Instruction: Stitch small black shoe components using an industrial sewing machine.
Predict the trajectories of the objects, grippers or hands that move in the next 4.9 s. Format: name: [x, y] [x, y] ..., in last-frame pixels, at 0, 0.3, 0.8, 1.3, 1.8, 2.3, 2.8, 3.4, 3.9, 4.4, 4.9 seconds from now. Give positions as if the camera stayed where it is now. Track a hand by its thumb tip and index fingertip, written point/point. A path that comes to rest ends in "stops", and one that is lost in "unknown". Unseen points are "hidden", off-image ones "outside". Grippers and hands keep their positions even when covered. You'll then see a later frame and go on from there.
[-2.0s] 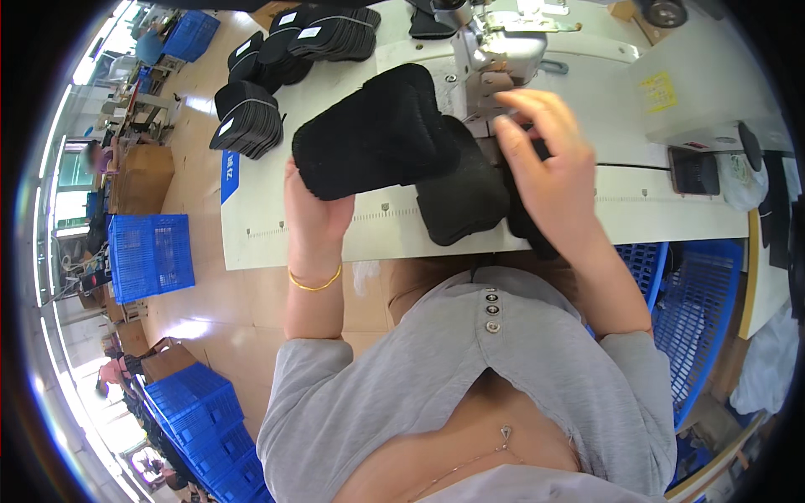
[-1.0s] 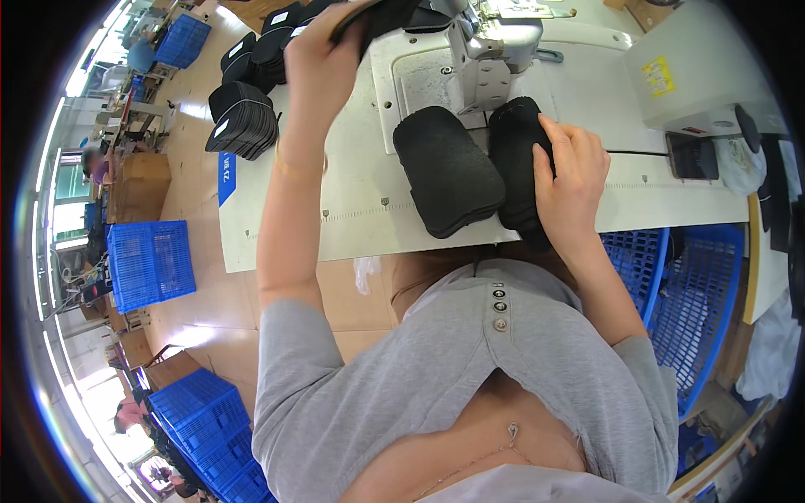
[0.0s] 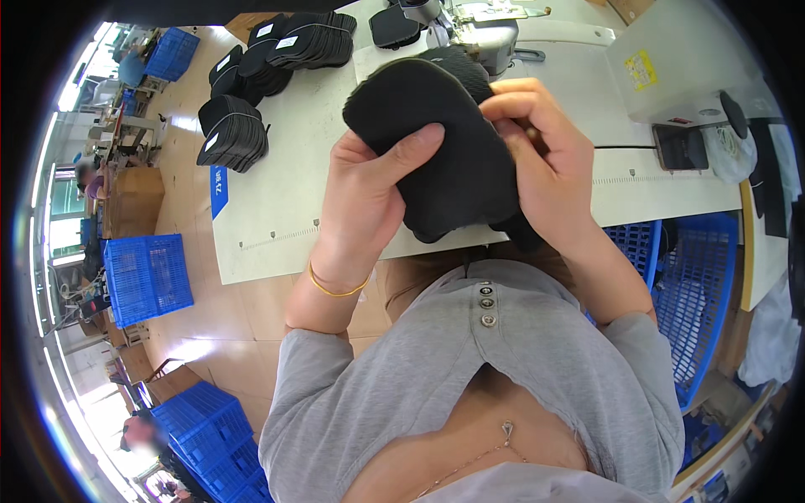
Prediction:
black fabric shoe piece: [434, 145] [404, 136] [404, 134] [407, 124] [417, 59] [410, 58] [415, 35] [420, 30] [414, 20] [403, 13] [401, 8]
black padded shoe lining piece: [463, 78] [444, 99] hidden hidden hidden hidden hidden hidden hidden hidden hidden
left hand: [421, 132]/[417, 96] [398, 125]/[382, 93] [378, 119]/[372, 89] [389, 105]/[379, 79] [398, 21]/[400, 16] [401, 16]/[407, 8] [420, 88]/[450, 56] [412, 80]/[440, 57] [407, 66]/[436, 39] [417, 67]/[440, 34] [425, 66]/[425, 58]
right hand: [507, 121]/[495, 113] [500, 156]/[496, 152] [494, 160]/[489, 138] [484, 154]/[469, 152] [476, 69]/[462, 78] [465, 64]/[449, 76] [470, 95]/[456, 93] [438, 129]/[431, 62] [424, 107]/[422, 45] [443, 99]/[429, 44] [426, 107]/[425, 96]

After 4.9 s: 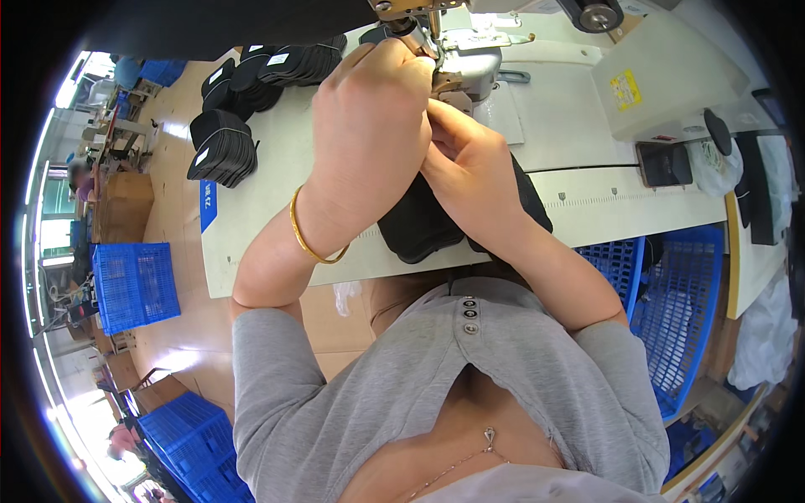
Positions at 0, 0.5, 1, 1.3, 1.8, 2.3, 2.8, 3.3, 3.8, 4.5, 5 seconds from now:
black fabric shoe piece: [387, 38] [430, 83] [412, 80] [403, 89] [396, 78] [384, 60] [389, 69] [369, 51] [368, 46] [381, 44] [386, 53]
left hand: [409, 94]/[410, 87] [416, 74]/[416, 68] [414, 120]/[427, 97] [430, 140]/[445, 106] [432, 127]/[448, 95] [426, 107]/[439, 79] [420, 123]/[437, 90] [406, 107]/[422, 73] [408, 93]/[420, 67] [411, 78]/[420, 67] [386, 106]/[417, 63]
right hand: [410, 134]/[409, 122] [421, 130]/[422, 149] [441, 127]/[419, 120] [457, 135]/[432, 131] [458, 122]/[433, 120] [449, 105]/[425, 111] [446, 124]/[421, 104] [421, 135]/[404, 83] [415, 131]/[403, 73] [424, 134]/[410, 80] [431, 132]/[415, 84]

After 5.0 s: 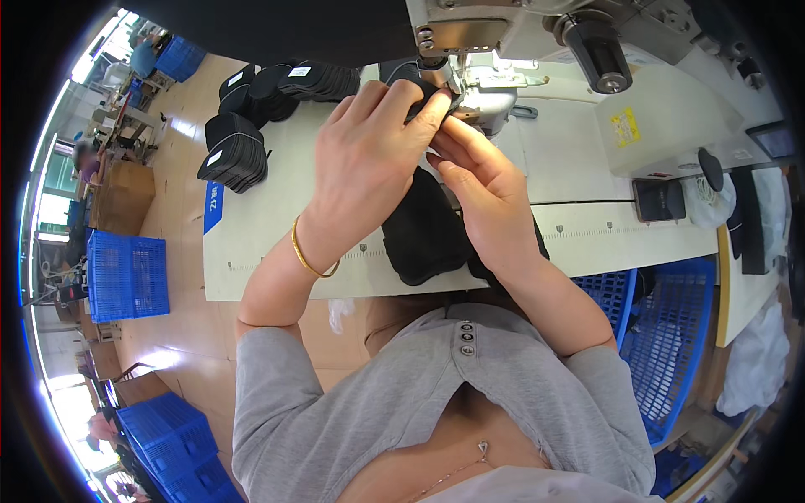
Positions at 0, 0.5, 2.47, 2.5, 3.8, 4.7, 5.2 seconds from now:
black fabric shoe piece: [413, 83] [437, 102] [405, 73] [405, 73] [405, 73] hidden hidden
black fabric shoe piece: [424, 231] [424, 231] [424, 223] [427, 221] [407, 176] [419, 113] [422, 101]
black padded shoe lining piece: hidden hidden [494, 222] [494, 222] [447, 163] hidden hidden
left hand: [405, 133]/[439, 95] [422, 156]/[445, 114] [415, 202]/[380, 169] [424, 213]/[392, 175] [392, 156]/[385, 132] [412, 69]/[405, 61] [413, 151]/[434, 119]
right hand: [445, 162]/[433, 115] [435, 171]/[430, 179] [507, 203]/[520, 192] [510, 202]/[521, 192] [476, 200]/[478, 194] [476, 122]/[458, 142] [467, 134]/[452, 143]

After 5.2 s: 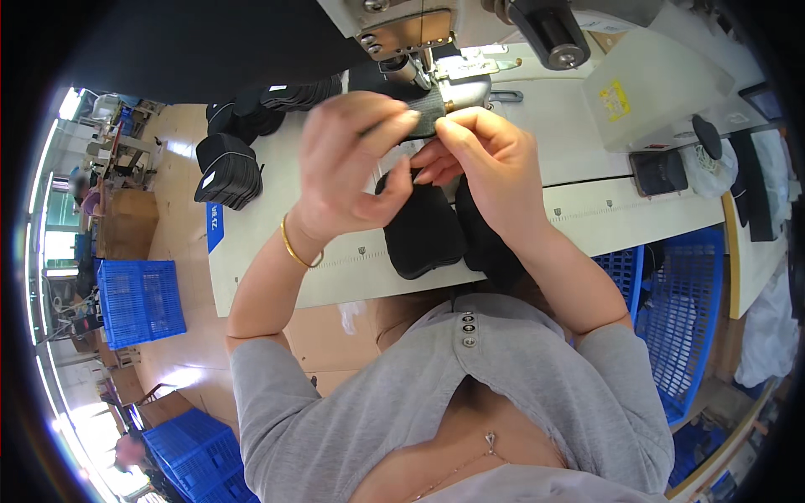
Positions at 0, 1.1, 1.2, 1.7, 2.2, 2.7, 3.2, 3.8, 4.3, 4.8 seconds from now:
black fabric shoe piece: [396, 98] [397, 79] [394, 75] [378, 69] [380, 64] [417, 99] [398, 117] [382, 101] [383, 94] [367, 84]
left hand: [394, 149]/[409, 115] [391, 120]/[412, 93] [392, 117]/[414, 92] [407, 119]/[415, 87] [405, 111]/[407, 108] [409, 130]/[423, 112] [427, 167]/[441, 136] [433, 151]/[440, 115] [419, 142]/[432, 115] [411, 142]/[422, 109]
right hand: [446, 126]/[432, 136] [398, 165]/[392, 105] [396, 164]/[393, 103] [417, 148]/[402, 102] [405, 154]/[394, 141] [429, 150]/[425, 174] [453, 162]/[428, 168] [451, 141]/[425, 144] [442, 144]/[412, 132] [428, 153]/[405, 111]

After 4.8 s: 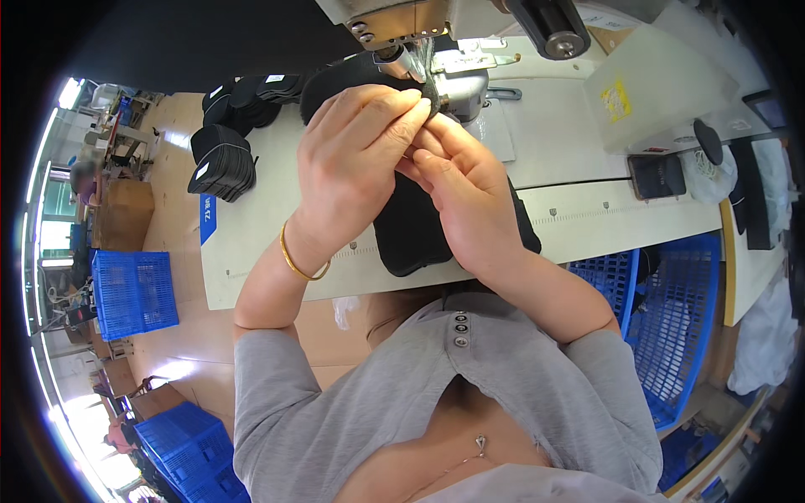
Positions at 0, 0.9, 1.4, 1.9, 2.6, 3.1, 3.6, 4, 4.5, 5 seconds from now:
black fabric shoe piece: [360, 78] [361, 67] [370, 70] [377, 86] [365, 109] [356, 79] [363, 88] [360, 89] [373, 74] [373, 75]
black padded shoe lining piece: [510, 209] [510, 209] [510, 209] [510, 209] [510, 209] [510, 209] [510, 209] [510, 209] [510, 209] [473, 207]
left hand: [403, 139]/[415, 105] [396, 113]/[412, 90] [401, 110]/[410, 92] [381, 130]/[406, 85] [409, 166]/[425, 127] [420, 138]/[427, 98] [405, 140]/[422, 101] [403, 146]/[414, 109] [365, 66]/[367, 50] [413, 208]/[366, 164]
right hand: [419, 149]/[398, 106] [414, 153]/[400, 99] [420, 153]/[403, 103] [419, 150]/[405, 103] [424, 158]/[402, 142] [429, 136]/[402, 130] [422, 136]/[398, 112] [419, 141]/[396, 120] [481, 218]/[493, 148] [479, 259]/[467, 209]

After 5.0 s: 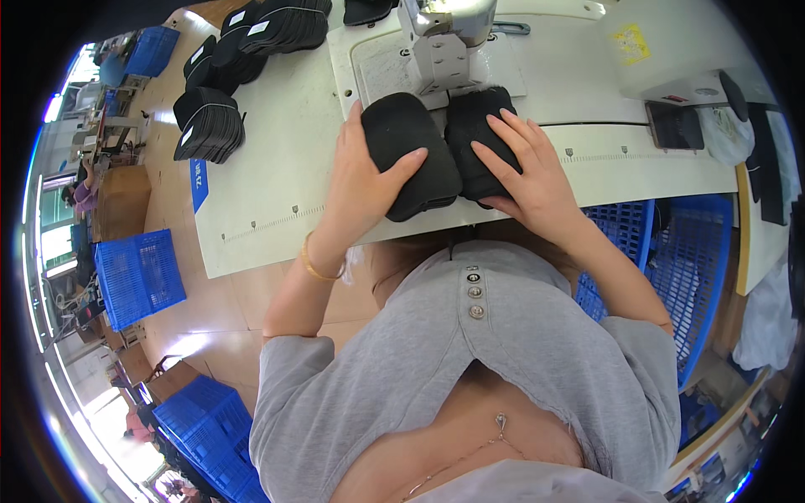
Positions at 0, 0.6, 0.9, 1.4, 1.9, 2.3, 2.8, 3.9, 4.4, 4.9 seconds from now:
black fabric shoe piece: [410, 153] [409, 145] [363, 122] [365, 90] [348, 86] [340, 85] outside outside outside hidden
black padded shoe lining piece: [483, 141] [488, 135] [476, 89] [435, 100] [425, 100] [427, 98] hidden hidden hidden hidden
left hand: [415, 147]/[360, 105] [424, 146]/[401, 108] [393, 108]/[394, 81] [342, 103]/[340, 76] [330, 105]/[327, 78] [338, 98]/[331, 73] [360, 18]/[350, 4] [381, 72]/[393, 25] [386, 62]/[409, 25] [387, 57]/[407, 21]
right hand: [489, 201]/[475, 145] [512, 120]/[519, 109] [501, 88]/[484, 79] [455, 147]/[468, 141] [456, 133]/[460, 119] [461, 138]/[440, 115] [450, 65]/[434, 75] [459, 50]/[441, 55] [400, 98]/[379, 58] [389, 91]/[368, 56]

